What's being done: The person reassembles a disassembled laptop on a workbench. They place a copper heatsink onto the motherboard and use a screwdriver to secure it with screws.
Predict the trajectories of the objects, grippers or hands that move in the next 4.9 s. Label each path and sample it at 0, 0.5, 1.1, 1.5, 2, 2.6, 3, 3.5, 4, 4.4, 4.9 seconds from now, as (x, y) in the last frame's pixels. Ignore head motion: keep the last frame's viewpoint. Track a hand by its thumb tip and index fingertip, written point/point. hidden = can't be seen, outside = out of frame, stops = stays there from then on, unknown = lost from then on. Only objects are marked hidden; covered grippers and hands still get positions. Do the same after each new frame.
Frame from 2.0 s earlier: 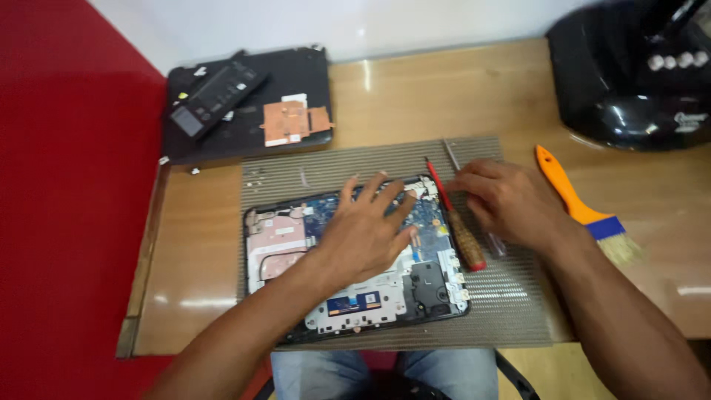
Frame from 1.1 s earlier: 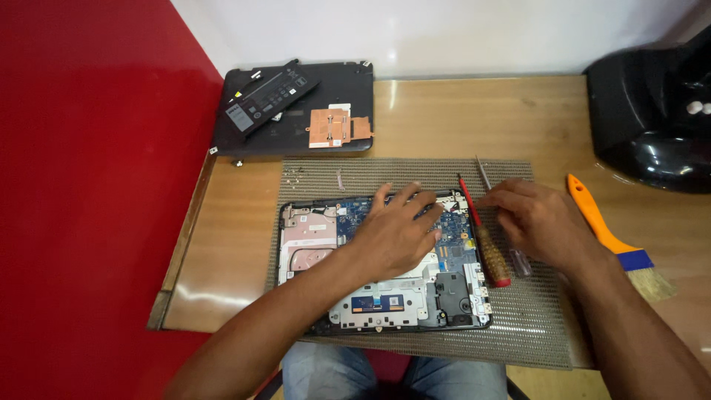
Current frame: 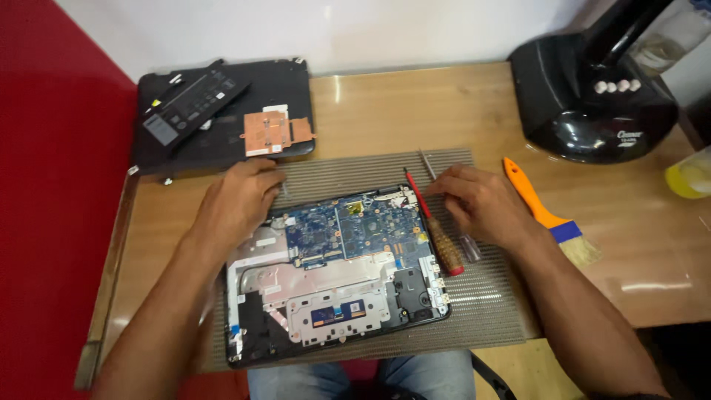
short white ribbon cable: (284, 187) (284, 187) (336, 187) (376, 187) (437, 188) (442, 193) (441, 201) (424, 211) (400, 236) (408, 227) (400, 213)
left hand: (275, 190)/(284, 181) (280, 190)/(283, 181) (273, 183)/(286, 180) (359, 182)/(367, 186) (432, 184)/(430, 167) (452, 214)/(439, 178) (450, 224)/(442, 184) (426, 227)/(424, 195) (402, 253)/(398, 235) (410, 248)/(404, 230) (405, 228)/(397, 208)
right hand: (445, 200)/(432, 196) (448, 197)/(440, 196) (449, 197)/(441, 196) (434, 200)/(425, 179) (440, 202)/(452, 194) (448, 209)/(453, 200) (451, 208)/(448, 210) (444, 222)/(436, 213) (459, 191)/(451, 188) (461, 187)/(454, 183) (463, 185)/(457, 182)

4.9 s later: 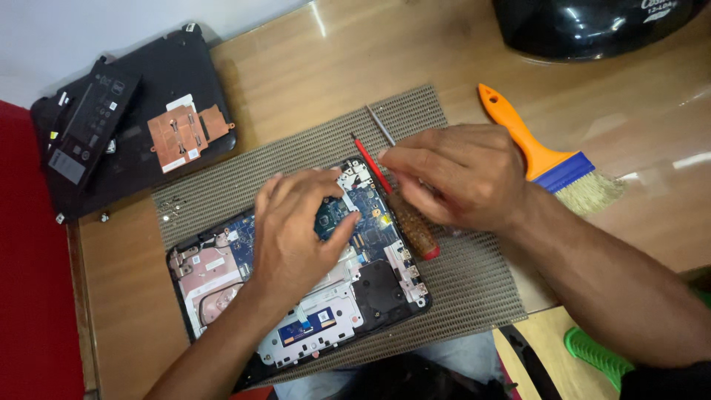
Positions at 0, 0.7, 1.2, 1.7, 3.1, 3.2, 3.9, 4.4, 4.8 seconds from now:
short white ribbon cable: (348, 200) (355, 196) (364, 206) hidden hidden hidden (356, 209) (364, 215) (374, 218)
left hand: (358, 216)/(342, 195) (364, 213)/(348, 172) (375, 222)/(362, 197) (384, 223)/(373, 196) (377, 213)/(371, 206) (374, 207)/(370, 209) (351, 217)/(350, 214) (351, 233)/(357, 222) (377, 242)/(373, 233)
right hand: (401, 161)/(388, 161) (400, 158)/(389, 156) (398, 160)/(389, 157) (397, 159)/(387, 159) (395, 160)/(386, 161) (397, 158)/(386, 161) (368, 210)/(368, 199) (375, 203)/(364, 202) (375, 207)/(371, 205)

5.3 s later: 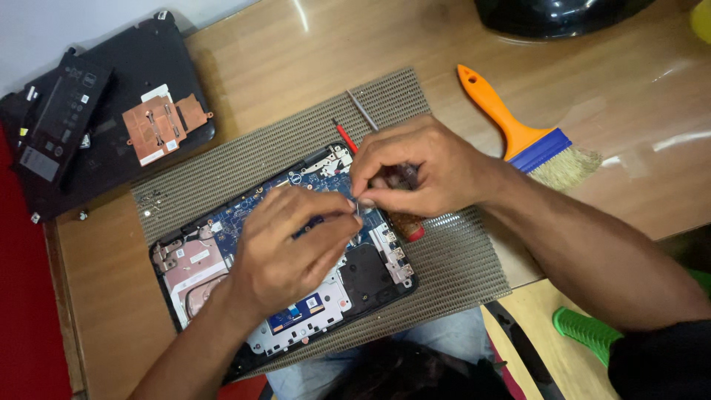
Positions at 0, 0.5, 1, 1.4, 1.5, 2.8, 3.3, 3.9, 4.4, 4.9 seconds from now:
short white ribbon cable: (357, 208) hidden hidden hidden hidden hidden hidden (348, 235) outside (140, 289)
left hand: (355, 223)/(354, 223) (395, 254)/(396, 248) (390, 260)/(394, 250) (370, 265)/(389, 249) (369, 270)/(390, 252) (407, 262)/(396, 241) (406, 261)/(386, 229) (369, 252)/(337, 223) outside (142, 301)/(111, 288)
right hand: (356, 201)/(355, 194) (372, 175)/(355, 180) (361, 174)/(360, 176) (361, 173)/(359, 175) (361, 173)/(360, 175) (363, 173)/(362, 176) (367, 175)/(363, 176) (366, 218)/(375, 202) (388, 246)/(387, 213) (373, 172)/(388, 166)

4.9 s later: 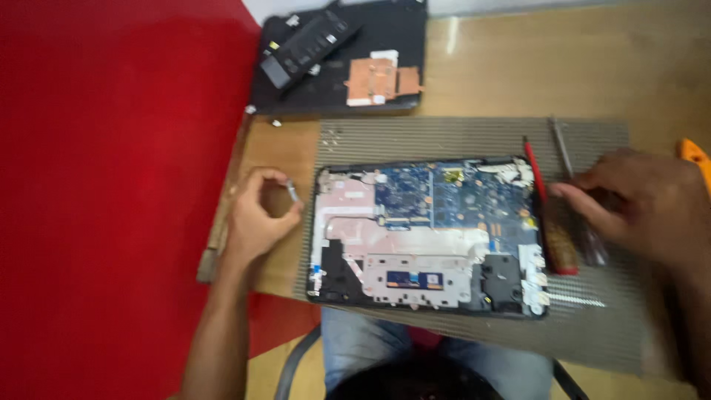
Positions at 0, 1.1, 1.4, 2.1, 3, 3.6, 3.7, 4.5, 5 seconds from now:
left hand: (296, 202)/(284, 181) (284, 199)/(288, 180) (284, 201)/(286, 181) (279, 200)/(282, 180) (285, 201)/(287, 180) (287, 201)/(292, 175) (284, 198)/(289, 174) (335, 142)/(330, 97) (362, 113)/(390, 45)
right hand: (557, 190)/(571, 192) (528, 252)/(477, 242) (517, 248)/(485, 244) (512, 256)/(486, 241) (488, 287)/(447, 250) (555, 178)/(528, 174) (532, 177)/(502, 175) (573, 158)/(555, 138) (588, 150)/(578, 138)

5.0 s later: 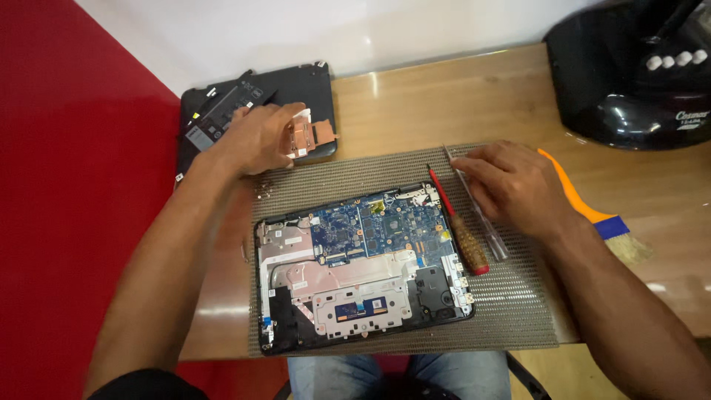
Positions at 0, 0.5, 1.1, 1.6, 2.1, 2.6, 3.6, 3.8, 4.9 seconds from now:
copper heatsink plate: (308, 133) (304, 136) (318, 183) (393, 260) (365, 238) (388, 237) (263, 222) (262, 263) (332, 243)
left hand: (289, 169)/(303, 109) (288, 167)/(297, 106) (299, 221)/(313, 148) (379, 294)/(391, 228) (366, 272)/(353, 213) (384, 281)/(366, 204) (226, 242)/(222, 240) (226, 279)/(227, 275) (293, 247)/(295, 227)
right hand: (469, 175)/(459, 167) (466, 175)/(451, 169) (462, 181)/(446, 177) (459, 187)/(440, 181) (453, 191)/(438, 185) (419, 229)/(404, 213) (488, 145)/(481, 141) (473, 160)/(466, 155) (451, 174)/(443, 165)

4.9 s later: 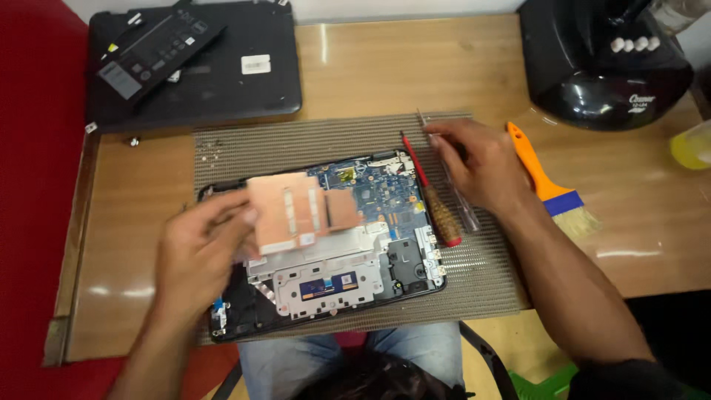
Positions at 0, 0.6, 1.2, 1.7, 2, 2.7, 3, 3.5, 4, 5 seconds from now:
copper heatsink plate: (298, 210) (354, 183) (306, 146) (320, 151) (321, 150) (357, 162) (369, 154) (364, 174) (370, 169) (362, 182)
left hand: (251, 214)/(252, 191) (314, 176)/(318, 159) (269, 158)/(266, 144) (280, 157)/(280, 136) (282, 159)/(280, 139) (312, 167)/(315, 147) (321, 156)/(318, 119) (335, 214)/(323, 148) (341, 204)/(340, 161) (338, 218)/(330, 162)
right hand: (433, 138)/(425, 126) (440, 151)/(424, 142) (445, 137)/(434, 125) (440, 140)/(429, 130) (438, 140)/(428, 132) (407, 178)/(406, 131) (412, 173)/(409, 138) (408, 185)/(404, 168) (416, 167)/(417, 164) (410, 196)/(404, 169)

